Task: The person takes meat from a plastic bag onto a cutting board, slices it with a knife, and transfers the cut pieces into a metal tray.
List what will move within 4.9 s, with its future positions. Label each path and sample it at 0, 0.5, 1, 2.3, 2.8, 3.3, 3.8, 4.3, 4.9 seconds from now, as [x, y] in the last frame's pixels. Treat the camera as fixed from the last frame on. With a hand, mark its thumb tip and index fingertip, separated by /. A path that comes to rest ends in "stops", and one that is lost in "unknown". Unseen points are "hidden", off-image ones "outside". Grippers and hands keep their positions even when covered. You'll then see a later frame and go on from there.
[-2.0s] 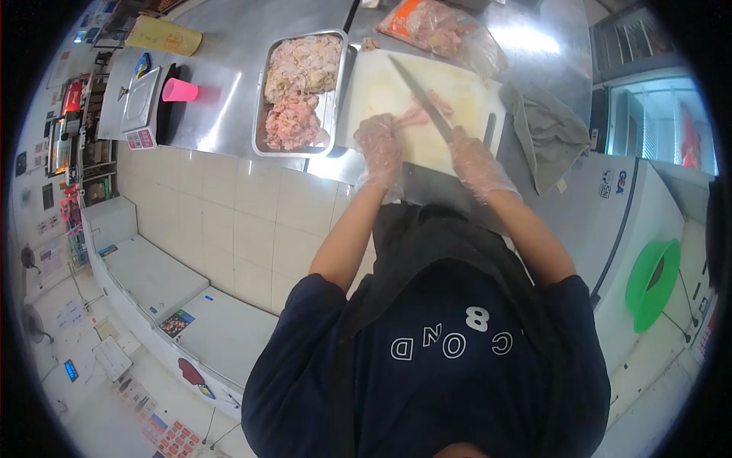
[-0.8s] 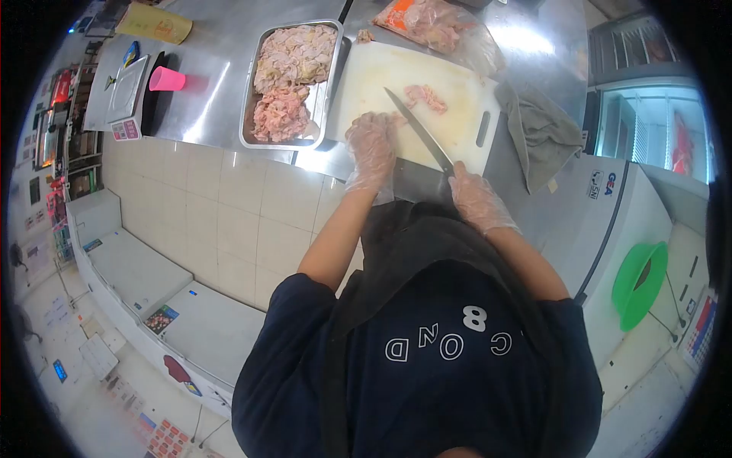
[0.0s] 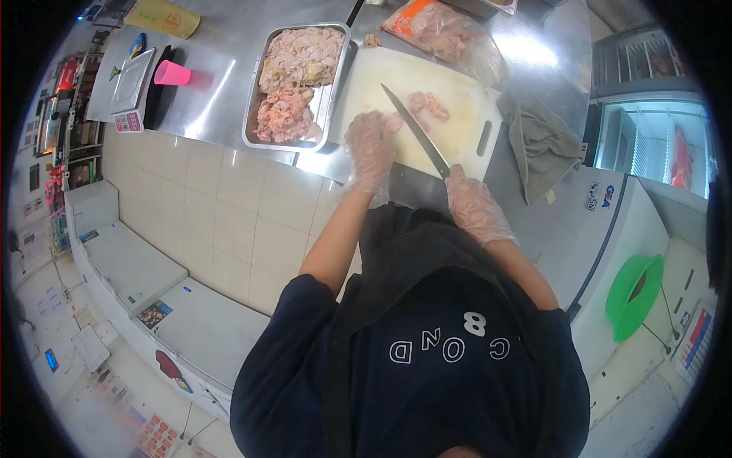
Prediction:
large kitchen knife with yellow handle: [423, 137] [408, 122] [415, 128] [428, 116] [440, 131] [377, 113] [469, 127] [520, 159] [515, 151]
raw pink meat portion: [416, 111] [421, 112] [422, 110] [427, 112] [420, 111] [348, 99] hidden hidden hidden
left hand: [387, 122]/[382, 119] [398, 120]/[395, 120] [396, 130]/[396, 123] [405, 121]/[404, 115] [426, 118]/[415, 102] [362, 100]/[350, 91] [379, 84]/[369, 71] [461, 44]/[461, 34] [431, 104]/[423, 94]
right hand: [454, 184]/[458, 180] [436, 165]/[437, 160] [442, 171]/[445, 165] [446, 157]/[455, 153] [455, 157]/[462, 169] [408, 150]/[416, 145] [482, 169]/[484, 160] [515, 199]/[510, 196] [513, 185]/[509, 180]

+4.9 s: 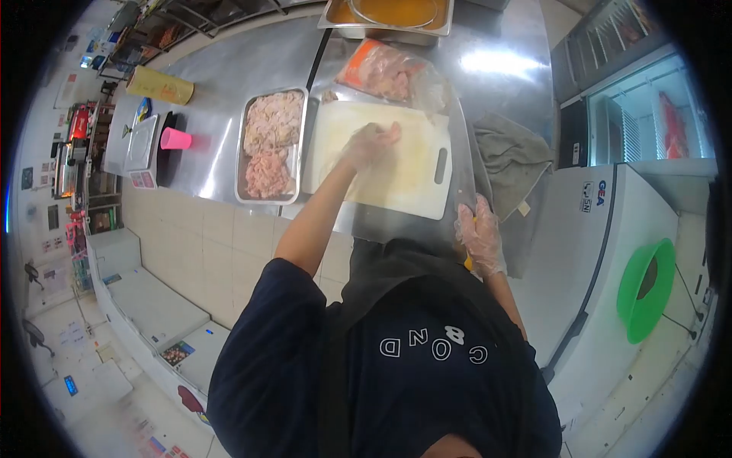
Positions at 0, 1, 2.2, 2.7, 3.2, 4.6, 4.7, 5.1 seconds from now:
large kitchen knife with yellow handle: [463, 172] [367, 148] [364, 127] [370, 134] [388, 154] [404, 165] [412, 158] [441, 162]
left hand: [388, 144]/[382, 136] [371, 156]/[370, 156] [376, 147]/[374, 145] [377, 156]/[379, 153] [274, 167]/[265, 163] [291, 164]/[287, 156] [292, 162]/[285, 154] [395, 130]/[395, 129]
right hand: [464, 207]/[464, 202] [395, 179]/[400, 175] [387, 150]/[390, 145] [393, 164]/[397, 157] [409, 190]/[419, 183] [423, 203]/[433, 197] [427, 200]/[437, 194] [449, 211]/[460, 203]

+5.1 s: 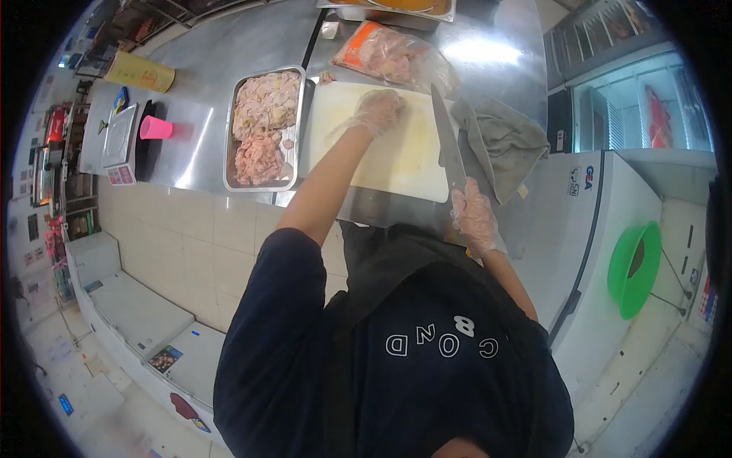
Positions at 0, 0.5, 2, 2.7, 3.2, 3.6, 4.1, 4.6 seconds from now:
large kitchen knife with yellow handle: [448, 144] [419, 151] [448, 151] [495, 166] [503, 156] [466, 156] [425, 143] [395, 166]
small raw pink meat piece: [396, 105] [385, 137] hidden hidden hidden hidden hidden hidden
long raw pink meat strip: hidden hidden hidden hidden [409, 66] [387, 129] [368, 126] [373, 142]
left hand: [395, 112]/[395, 112] [382, 139]/[379, 143] [324, 129]/[321, 127] [419, 56]/[408, 47] [402, 47]/[406, 51] [392, 134]/[384, 140] [382, 124]/[378, 120] [346, 164]/[338, 151]
right hand: [457, 193]/[466, 186] [442, 194]/[449, 189] [458, 192]/[461, 188] [490, 209]/[487, 210] [494, 202]/[492, 200] [470, 197]/[478, 187] [440, 187]/[448, 178] [426, 205]/[433, 199]

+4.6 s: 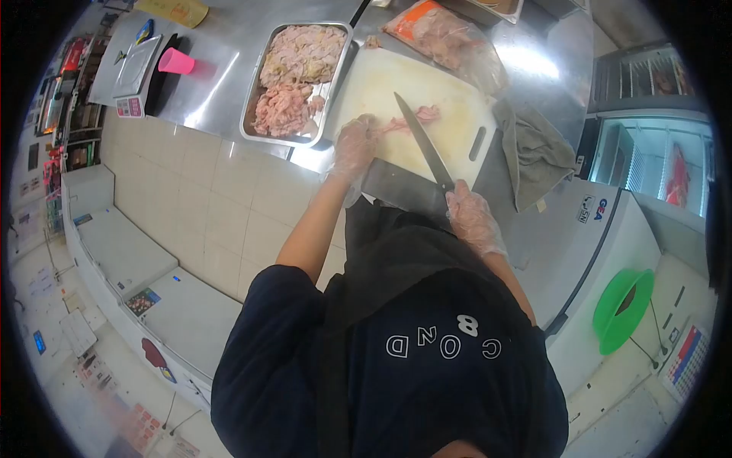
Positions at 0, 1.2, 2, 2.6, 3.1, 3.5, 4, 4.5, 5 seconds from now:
large kitchen knife with yellow handle: [428, 149] [413, 132] [398, 102] [410, 122] [422, 130] [419, 119] [411, 105] [400, 90] [431, 126]
long raw pink meat strip: [411, 119] [409, 114] [420, 113] stops
left hand: [376, 134]/[369, 119] [391, 123]/[389, 116] [401, 124]/[400, 122] [347, 111]/[354, 114] [392, 125]/[387, 113] [411, 118]/[413, 118] [415, 116]/[413, 116] [412, 123]/[408, 123] [284, 109]/[279, 109]
right hand: [451, 196]/[459, 191] [436, 178]/[443, 165] [415, 142]/[425, 140] [426, 162]/[433, 158] [446, 174]/[453, 171] [442, 163]/[447, 164] [434, 151]/[435, 147] [421, 130]/[424, 121] [449, 183]/[455, 179]

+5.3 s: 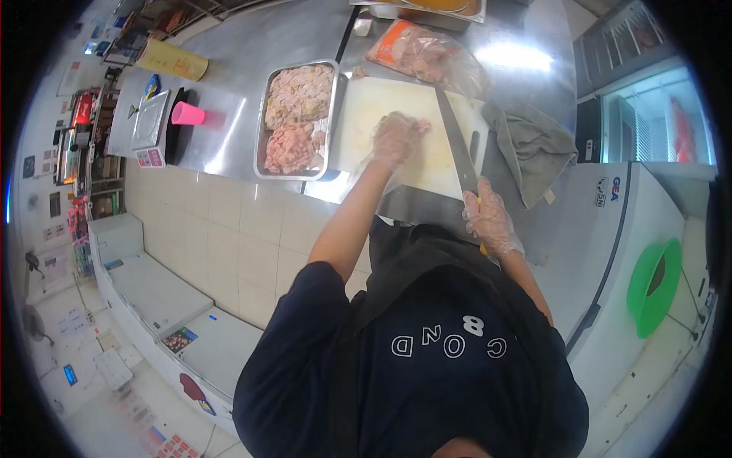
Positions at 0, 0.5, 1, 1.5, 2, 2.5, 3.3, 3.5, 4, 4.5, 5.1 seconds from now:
large kitchen knife with yellow handle: [457, 147] [483, 151] [467, 151] [438, 156] [417, 156] [405, 150] [420, 152] [415, 158] [391, 112] [420, 158] [404, 163]
long raw pink meat strip: [420, 127] [448, 120] [414, 132] [400, 143] [404, 142] [408, 135] [396, 142] [406, 135] [409, 138] stops
left hand: [415, 125]/[410, 122] [451, 123]/[452, 132] [416, 131]/[417, 143] [388, 150]/[380, 152] [391, 153]/[390, 148] [397, 150]/[397, 147] [374, 142]/[377, 136] [398, 146]/[399, 140] [403, 151]/[406, 142] [401, 148]/[400, 148] [394, 151]/[390, 148]
right hand: [466, 194]/[471, 191] [489, 202]/[494, 194] [478, 202]/[482, 195] [463, 202]/[470, 198] [442, 199]/[451, 197] [421, 196]/[430, 196] [428, 202]/[441, 199] [431, 197]/[444, 196] [407, 144]/[415, 136] [437, 199]/[447, 197] [424, 200]/[435, 190]

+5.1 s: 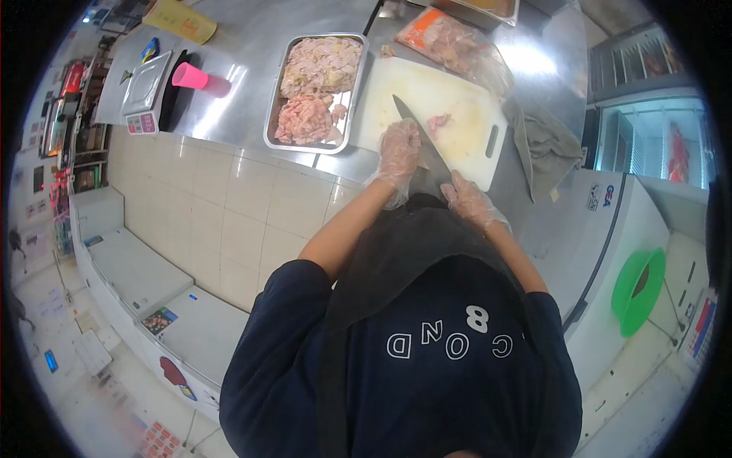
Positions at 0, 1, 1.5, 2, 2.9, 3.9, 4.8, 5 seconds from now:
large kitchen knife with yellow handle: [427, 147] [450, 136] [441, 115] [504, 152] [535, 159] [541, 158] [454, 153] [441, 147]
raw pink meat piece: hidden hidden hidden hidden hidden [456, 51] [428, 124] [426, 126]
left hand: [419, 134]/[415, 130] [438, 120]/[433, 119] [426, 134]/[427, 132] [445, 121]/[445, 118] [485, 67]/[477, 58] [461, 41]/[457, 42] [432, 125]/[430, 120] [407, 121]/[405, 117]
right hand: [445, 185]/[453, 177] [476, 180]/[477, 181] [459, 153]/[462, 148] [500, 196]/[506, 190] [522, 205]/[521, 205] [529, 198]/[525, 205] [472, 198]/[478, 197] [458, 195]/[464, 197]

